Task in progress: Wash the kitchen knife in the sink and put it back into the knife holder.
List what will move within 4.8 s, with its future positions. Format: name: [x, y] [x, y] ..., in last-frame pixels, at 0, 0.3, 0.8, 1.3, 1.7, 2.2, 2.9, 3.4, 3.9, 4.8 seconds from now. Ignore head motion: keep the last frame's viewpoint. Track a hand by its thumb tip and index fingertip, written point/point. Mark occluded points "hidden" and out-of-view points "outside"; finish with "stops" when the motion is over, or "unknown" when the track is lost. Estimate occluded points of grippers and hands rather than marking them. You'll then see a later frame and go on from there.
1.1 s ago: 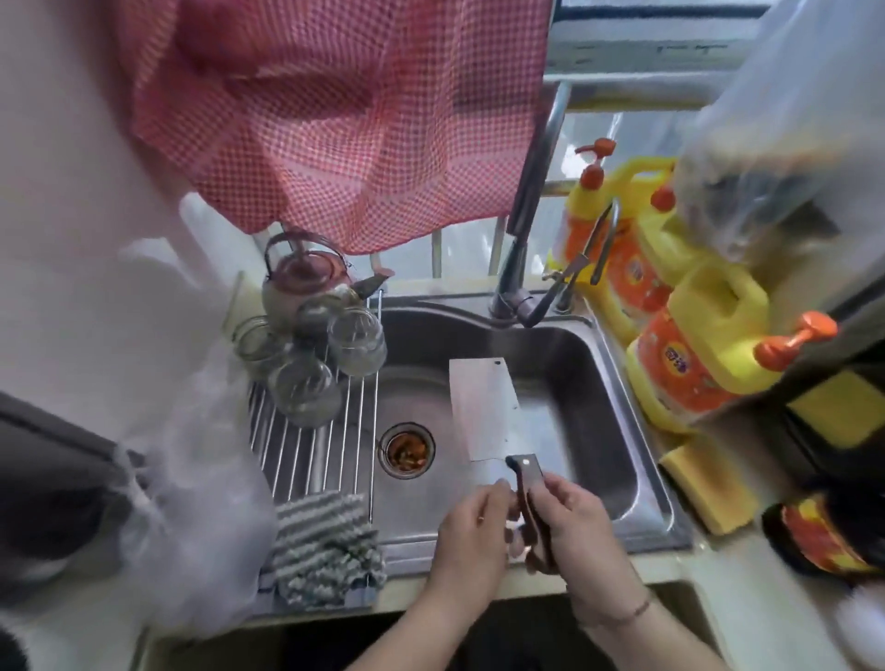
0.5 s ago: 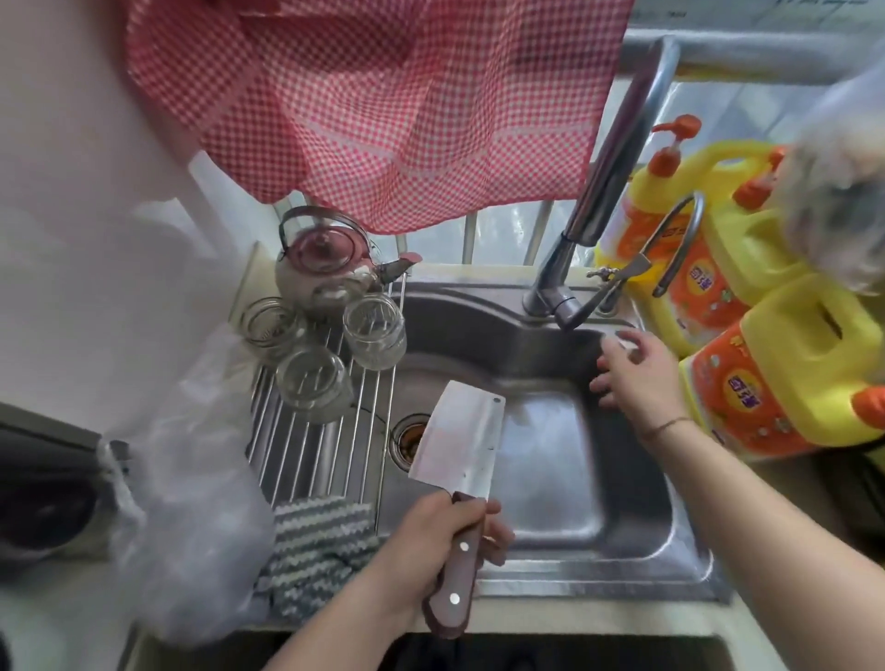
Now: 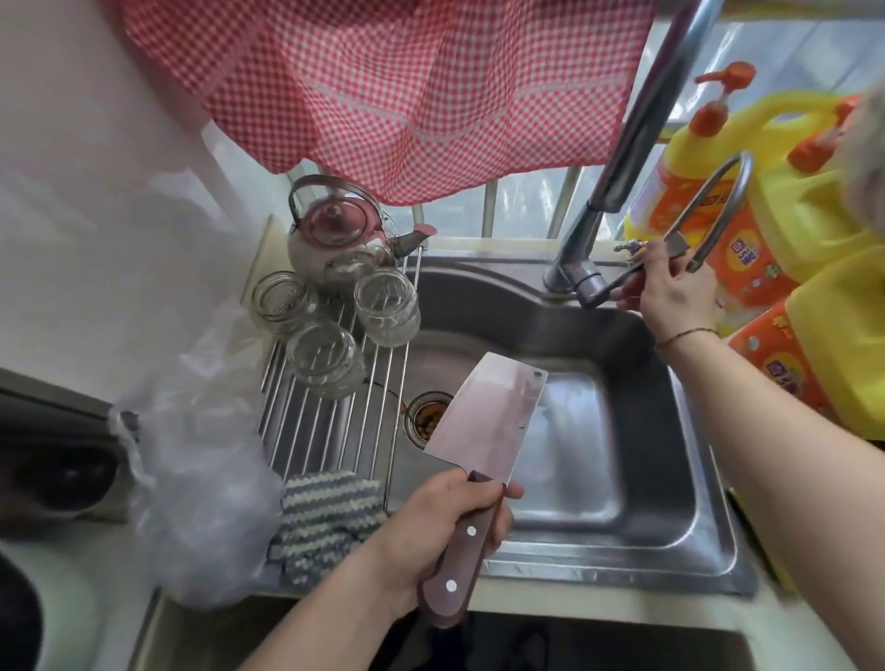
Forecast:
cleaver with brown wooden handle: [481, 459] [488, 457] [484, 450] [502, 455] [528, 447] [508, 438] [527, 436] [537, 413] [540, 407] [525, 448]
left hand: [504, 489]/[518, 497] [509, 486]/[523, 494] [514, 465]/[522, 480] [546, 475]/[538, 499] [519, 499]/[535, 531] [510, 460]/[531, 460] [534, 457]/[541, 448] [544, 433]/[551, 419] [547, 426]/[549, 409] [548, 510]/[557, 459]
right hand: [655, 237]/[630, 264] [659, 256]/[636, 274] [529, 491]/[527, 514] [500, 515]/[485, 512] [559, 506]/[550, 486] [538, 494]/[549, 469] [550, 479]/[555, 471] [660, 262]/[639, 289] [567, 426]/[574, 423] [582, 493]/[555, 513]

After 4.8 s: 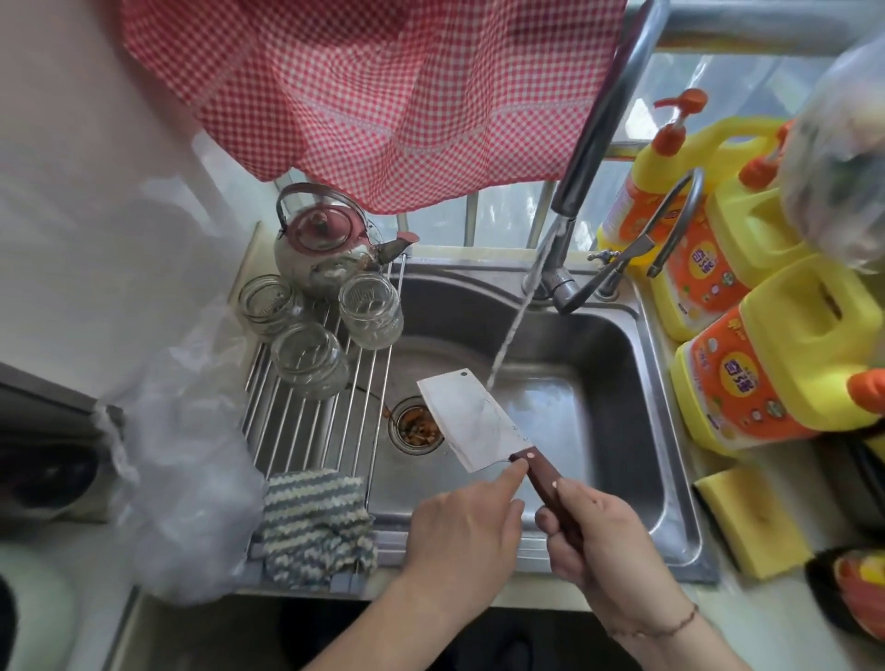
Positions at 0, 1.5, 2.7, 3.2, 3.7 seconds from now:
cleaver with brown wooden handle: [501, 443] [541, 495] hidden hidden hidden
left hand: [522, 499]/[531, 453] [523, 488]/[531, 474] unknown
right hand: [554, 484]/[529, 504] [614, 569]/[602, 526] unknown

